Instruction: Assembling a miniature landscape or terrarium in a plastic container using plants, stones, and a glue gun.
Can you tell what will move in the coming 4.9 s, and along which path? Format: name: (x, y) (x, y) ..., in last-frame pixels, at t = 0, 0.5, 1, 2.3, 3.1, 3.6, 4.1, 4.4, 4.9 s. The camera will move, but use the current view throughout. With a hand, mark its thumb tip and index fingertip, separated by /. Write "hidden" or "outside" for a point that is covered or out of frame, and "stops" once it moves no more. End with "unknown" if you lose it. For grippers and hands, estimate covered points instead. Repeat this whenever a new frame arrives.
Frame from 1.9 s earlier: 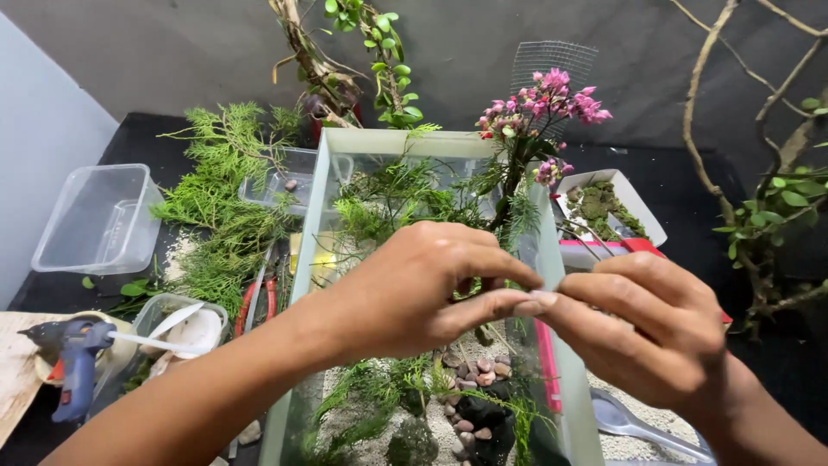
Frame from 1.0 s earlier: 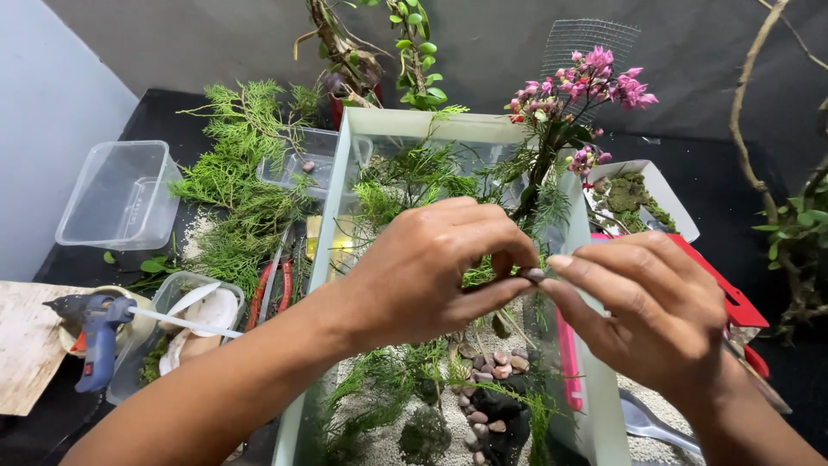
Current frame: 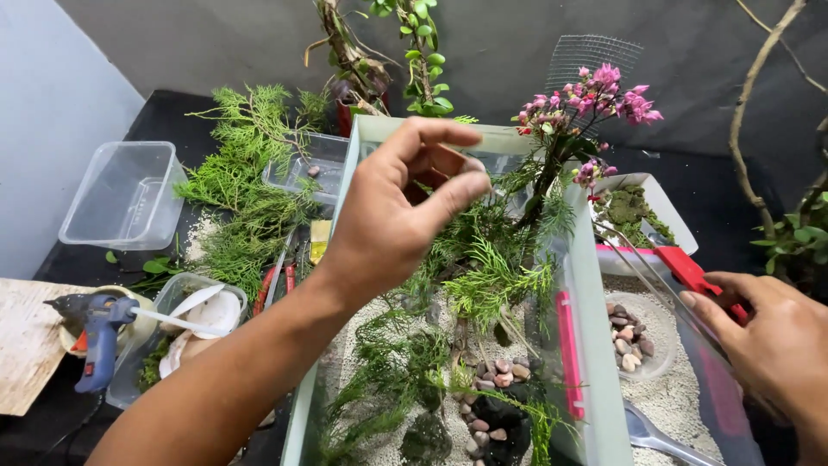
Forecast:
small grey pebble: (472, 167) (501, 194) (528, 218) (528, 284) (671, 286) hidden hidden hidden hidden
long curved metal tweezers: (673, 300) (673, 300) (673, 300) (673, 300) (673, 300) (673, 300) (673, 300) (673, 300) (704, 290)
left hand: (485, 186)/(480, 145) (491, 192)/(482, 180) (509, 246)/(527, 213) (518, 301)/(560, 258) (512, 250)/(525, 222) (508, 250)/(515, 242) (513, 287)/(508, 281) (510, 284)/(506, 279) (512, 267)/(509, 261)
right hand: (688, 297)/(706, 279) (687, 307)/(718, 283) (683, 326)/(697, 311) (649, 305)/(659, 269) (666, 301)/(664, 276) (650, 348)/(649, 313) (693, 350)/(710, 349) (697, 349)/(711, 351) (720, 335)/(728, 328)

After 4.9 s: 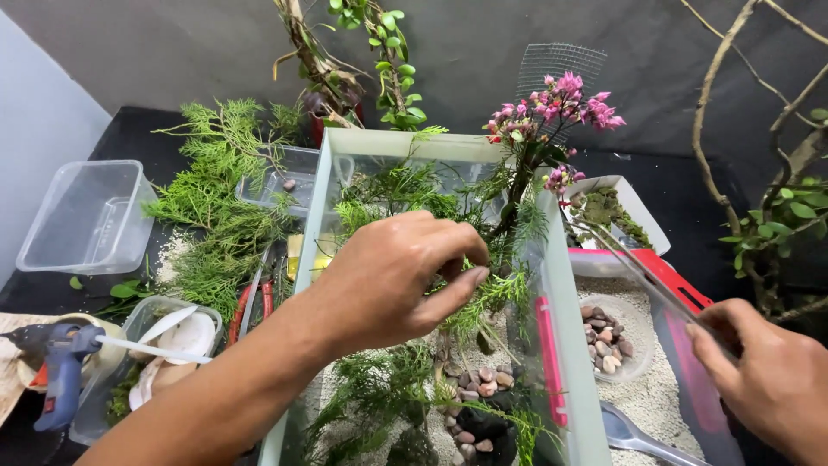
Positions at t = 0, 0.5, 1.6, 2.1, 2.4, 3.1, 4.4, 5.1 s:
long curved metal tweezers: (665, 293) hidden (450, 205) (456, 210) (463, 218) (463, 212) (443, 244) (475, 244)
green conifer branch: (229, 233) (229, 233) (230, 211) (164, 132) (184, 152) (186, 169) stops
left hand: (484, 276)/(481, 270) (347, 121)/(349, 133) (265, 248)/(241, 250) (161, 116)/(155, 133) (188, 155)/(170, 154) (272, 339)/(273, 335) (279, 380)/(257, 382) (264, 377)/(257, 389)

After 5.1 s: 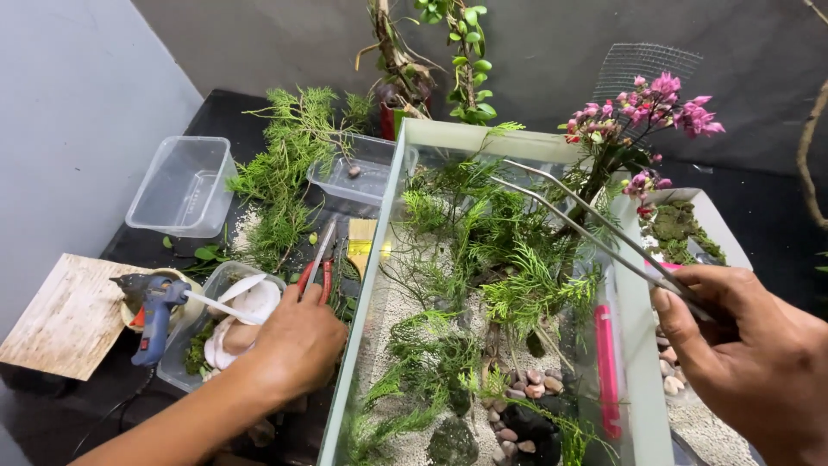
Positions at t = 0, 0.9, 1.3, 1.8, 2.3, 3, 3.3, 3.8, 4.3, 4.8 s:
long curved metal tweezers: (608, 237) (604, 234) (602, 236) (600, 249) (565, 254) (581, 260) (601, 256) (620, 262) (644, 259) (651, 264)
small pink flower sprig: hidden (290, 164) (324, 151) (371, 171) (392, 192) (450, 208) (476, 196) (510, 200) (533, 192) (533, 186)
left hand: (324, 349)/(316, 359) (302, 206)/(291, 210) (325, 194)/(316, 184) (391, 195)/(388, 164) (415, 220)/(414, 180) (443, 238)/(458, 200) (465, 246)/(476, 194) (487, 232)/(500, 194) (499, 217)/(517, 179) (503, 217)/(521, 170)
right hand: (664, 296)/(680, 271) (662, 296)/(676, 270) (664, 297)/(676, 264) (667, 301)/(669, 271) (639, 312)/(634, 276) (653, 313)/(645, 289) (671, 308)/(663, 295) (691, 312)/(681, 303) (720, 315)/(708, 306) (733, 319)/(720, 308)

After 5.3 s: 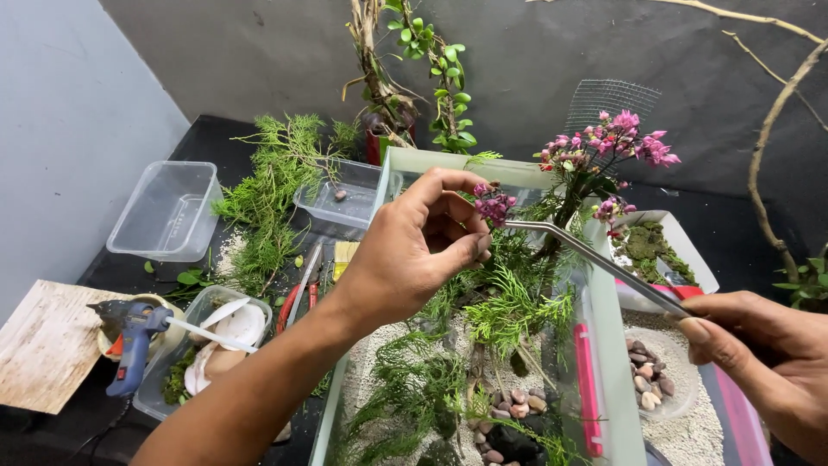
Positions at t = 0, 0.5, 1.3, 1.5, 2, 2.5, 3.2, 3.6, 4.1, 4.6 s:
long curved metal tweezers: (616, 269) (617, 272) (629, 257) (657, 253) (701, 263) (669, 264) (706, 253) (699, 237) (689, 227) (685, 223)
small pink flower sprig: (493, 207) (495, 209) (522, 193) (550, 188) (585, 196) (562, 202) (596, 174) (591, 158) (573, 156) (566, 157)
left hand: (483, 243)/(488, 193) (485, 249)/(488, 192) (430, 201)/(437, 183) (447, 229)/(453, 211) (532, 369)/(581, 311) (522, 385)/(547, 348) (510, 361)/(556, 277) (468, 301)/(490, 236) (443, 277)/(457, 226) (442, 276)/(456, 229)
right hand: (692, 329)/(678, 313) (689, 324)/(675, 313) (703, 314)/(687, 302) (730, 314)/(716, 310) (782, 328)/(762, 323) (747, 324)/(729, 328) (776, 321)/(758, 318) (762, 299)/(757, 291) (743, 276)/(744, 274) (733, 267)/(736, 261)

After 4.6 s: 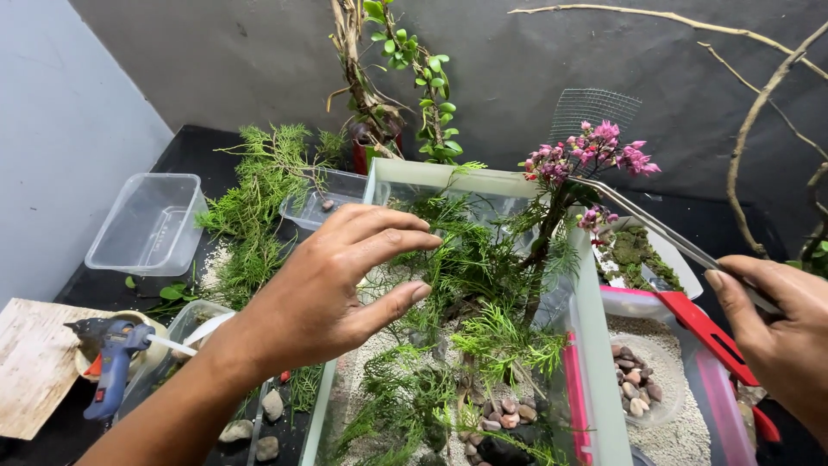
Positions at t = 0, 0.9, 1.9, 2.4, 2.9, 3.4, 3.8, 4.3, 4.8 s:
long curved metal tweezers: (666, 230) (665, 242) (662, 243) (675, 243) (615, 285) (617, 289) (617, 289) (628, 280) (610, 275)
small pink flower sprig: (550, 166) (552, 168) (550, 169) (567, 160) (515, 220) (530, 228) (534, 231) (548, 217) (531, 217)
blue hot glue gun: (116, 343) (116, 343) (116, 343) (116, 343) (116, 343) (116, 343) (116, 343) (116, 343) (95, 344)
left hand: (424, 290)/(438, 242) (426, 296)/(439, 247) (433, 300)/(445, 253) (438, 260)/(444, 242) (501, 260)/(494, 266) (497, 257)/(489, 267) (498, 259)/(491, 268) (443, 239)/(442, 194) (134, 321)/(103, 325)
right hand: (713, 273)/(716, 268) (710, 280)/(712, 272) (709, 280)/(710, 274) (733, 307)/(720, 297) (681, 341)/(666, 329) (679, 344)/(665, 331) (679, 344)/(664, 332) (690, 338)/(672, 324) (668, 330)/(653, 318)

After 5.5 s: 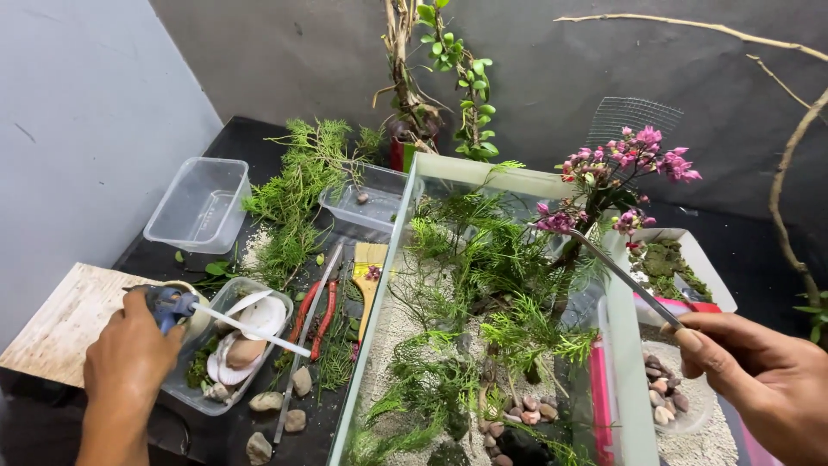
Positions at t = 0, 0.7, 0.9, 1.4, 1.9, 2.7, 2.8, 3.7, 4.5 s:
long curved metal tweezers: (631, 282) (647, 308) (636, 326) (618, 334) (618, 334) (617, 331) (617, 331) (633, 329) (631, 325)
small pink flower sprig: (558, 220) (579, 253) (564, 279) (529, 287) (530, 287) (533, 286) (533, 286) (551, 279) (554, 276)
blue hot glue gun: (167, 306) (150, 275) (223, 290) (375, 268) (398, 264) (397, 263) (397, 263) (408, 271) (410, 270)
left hand: (181, 327)/(139, 300) (159, 310)/(133, 237) (242, 323)/(239, 234) (374, 293)/(384, 242) (394, 290)/(404, 246) (394, 288)/(395, 254) (394, 289)/(394, 256) (374, 264)/(397, 235) (353, 227)/(381, 173)
right hand: (686, 338)/(674, 330) (700, 356)/(677, 347) (689, 359)/(667, 364) (667, 367)/(642, 362) (670, 368)/(645, 360) (672, 368)/(647, 362) (672, 368)/(646, 363) (682, 368)/(658, 361) (684, 367)/(660, 362)

